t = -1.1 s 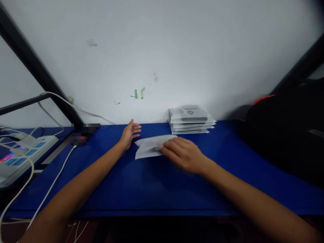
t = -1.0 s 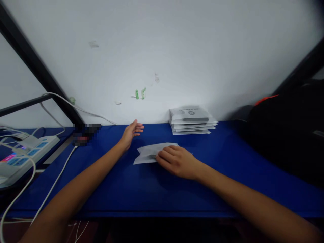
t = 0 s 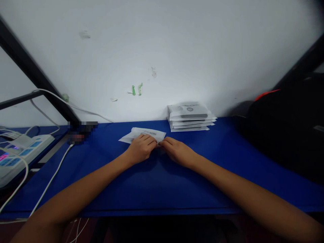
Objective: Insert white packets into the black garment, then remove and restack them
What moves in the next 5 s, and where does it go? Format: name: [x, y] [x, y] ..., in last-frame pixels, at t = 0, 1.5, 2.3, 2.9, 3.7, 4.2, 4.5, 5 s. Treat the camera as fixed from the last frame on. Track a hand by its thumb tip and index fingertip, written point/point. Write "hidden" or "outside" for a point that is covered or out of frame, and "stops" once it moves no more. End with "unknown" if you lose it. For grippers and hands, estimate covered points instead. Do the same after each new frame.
white plastic packet: [144, 136] [154, 132] [160, 137] [147, 134] [146, 128] [149, 126] [148, 127] [153, 127]
black garment: hidden hidden [158, 151] [152, 163] [154, 154] [154, 152] stops
left hand: [156, 145]/[155, 147] [147, 141]/[143, 139] [157, 144]/[155, 143] [142, 143]/[143, 134] [140, 136]/[139, 132] [134, 133]/[138, 130] [135, 133]/[133, 128] [141, 129]/[137, 127]
right hand: [164, 148]/[159, 148] [173, 137]/[173, 138] [161, 149]/[156, 144] [164, 168]/[155, 165] [166, 160]/[157, 148] [168, 158]/[157, 143] [168, 153]/[163, 142] [167, 153]/[160, 149]

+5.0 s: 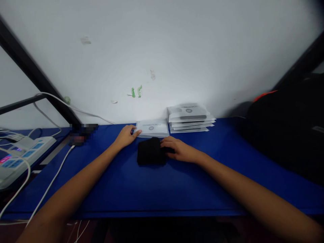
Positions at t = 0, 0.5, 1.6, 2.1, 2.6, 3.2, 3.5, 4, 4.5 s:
black garment: [152, 152] [158, 151] [146, 148] [146, 151] [146, 153] [152, 156] [154, 152] [156, 153] [159, 180]
left hand: [141, 131]/[137, 129] [152, 155]/[162, 139] [127, 141]/[129, 133] [124, 149]/[129, 145] [131, 145]/[132, 138] [145, 147]/[142, 151] [138, 133]/[135, 134] [144, 163]/[143, 154] [148, 190]/[149, 179]
right hand: [167, 154]/[159, 151] [171, 155]/[171, 157] [170, 155]/[175, 149] [177, 155]/[176, 150] [180, 152]/[177, 151] [181, 154]/[178, 154] [178, 134]/[176, 131] [176, 160]/[176, 156] [181, 146]/[180, 145]

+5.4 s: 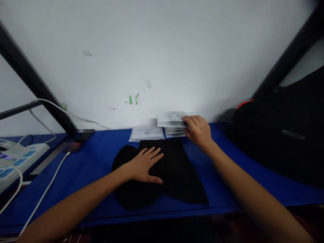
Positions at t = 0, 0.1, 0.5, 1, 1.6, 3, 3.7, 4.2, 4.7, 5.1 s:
white plastic packet: [176, 120] [165, 126] [155, 151] [156, 147] [147, 150] [162, 150] [153, 145] [144, 134] [149, 130] [147, 132]
black garment: hidden hidden hidden hidden hidden hidden [152, 166] [154, 160] [160, 154] [161, 153]
left hand: [163, 186]/[164, 155] [163, 183]/[163, 157] [155, 166]/[157, 161] [147, 153]/[149, 152] [158, 163]/[156, 165] [151, 154]/[146, 160] [133, 152]/[149, 143] [135, 138]/[140, 134] [148, 140]/[149, 133] [152, 156]/[159, 141]
right hand: [185, 127]/[180, 119] [178, 132]/[172, 126] [171, 159]/[161, 153] [172, 153]/[171, 154] [169, 163]/[161, 168] [160, 168]/[149, 159] [168, 176]/[156, 170] [174, 161]/[160, 161] [173, 155]/[164, 149] [174, 153]/[168, 146]

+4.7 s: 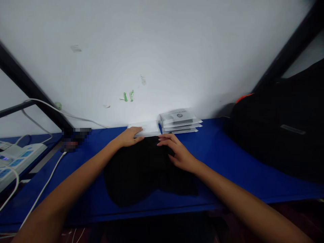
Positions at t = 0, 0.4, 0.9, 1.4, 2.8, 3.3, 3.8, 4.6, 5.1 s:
black garment: [154, 153] [154, 152] [151, 160] [152, 156] [147, 154] [147, 152] [147, 151] [146, 155] [144, 169]
left hand: [144, 138]/[145, 131] [147, 155]/[153, 140] [155, 175]/[156, 142] [144, 169]/[147, 146] [127, 142]/[128, 145] [129, 145]/[126, 141] [122, 141]/[122, 133] [126, 159]/[125, 159] [127, 209]/[123, 200]
right hand: [168, 154]/[158, 147] [169, 151]/[162, 144] [168, 153]/[159, 151] [178, 152]/[167, 151] [176, 144]/[170, 140] [169, 143]/[170, 143] [168, 150]/[166, 146] [175, 149]/[176, 149] [184, 196]/[188, 196]

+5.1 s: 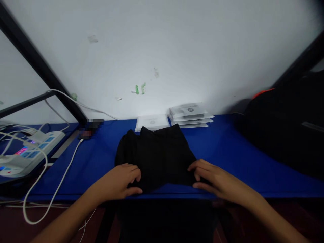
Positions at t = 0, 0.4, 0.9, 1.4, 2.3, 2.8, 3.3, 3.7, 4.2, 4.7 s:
white plastic packet: [190, 110] [190, 110] [190, 110] [190, 110] [164, 136] [157, 131] [149, 136] [152, 136] [156, 126] [154, 129]
black garment: [158, 157] [159, 157] [159, 156] [159, 168] stops
left hand: [141, 190]/[137, 183] [128, 177]/[131, 175] [125, 174]/[122, 178] [149, 161]/[150, 153] [151, 149]/[146, 126] [142, 135]/[143, 136] [160, 152]/[160, 152] [150, 141]/[153, 142] [129, 123]/[132, 123] [143, 133]/[141, 133]
right hand: [194, 183]/[197, 184] [200, 183]/[207, 186] [196, 181]/[199, 183] [193, 127]/[188, 120] [165, 141]/[159, 136] [172, 136]/[173, 136] [164, 150]/[160, 153] [170, 144]/[163, 146] [182, 123]/[179, 128] [172, 138]/[169, 136]

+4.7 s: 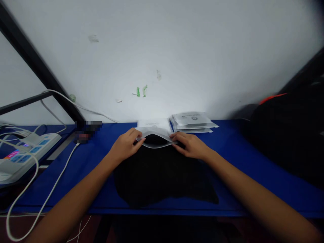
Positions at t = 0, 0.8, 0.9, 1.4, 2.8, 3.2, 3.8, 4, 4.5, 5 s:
white plastic packet: [155, 134] [160, 137] [162, 136] [156, 123] stops
black garment: [155, 140] [159, 152] [160, 157] [162, 157] [156, 150] [156, 150] [160, 152] [161, 149] [162, 150] [165, 163]
left hand: [144, 138]/[141, 138] [147, 149]/[149, 150] [143, 147]/[144, 148] [143, 129]/[143, 129] [127, 153]/[131, 142] [128, 141]/[125, 138] [141, 141]/[143, 142] [138, 133]/[136, 133] [141, 152]/[138, 151] [142, 198]/[147, 180]
right hand: [174, 144]/[172, 142] [166, 153]/[160, 148] [170, 163]/[161, 155] [170, 166]/[159, 162] [200, 145]/[185, 150] [191, 156]/[180, 145] [183, 133]/[183, 135] [183, 129]/[183, 125] [186, 150]/[186, 149] [189, 183]/[195, 178]

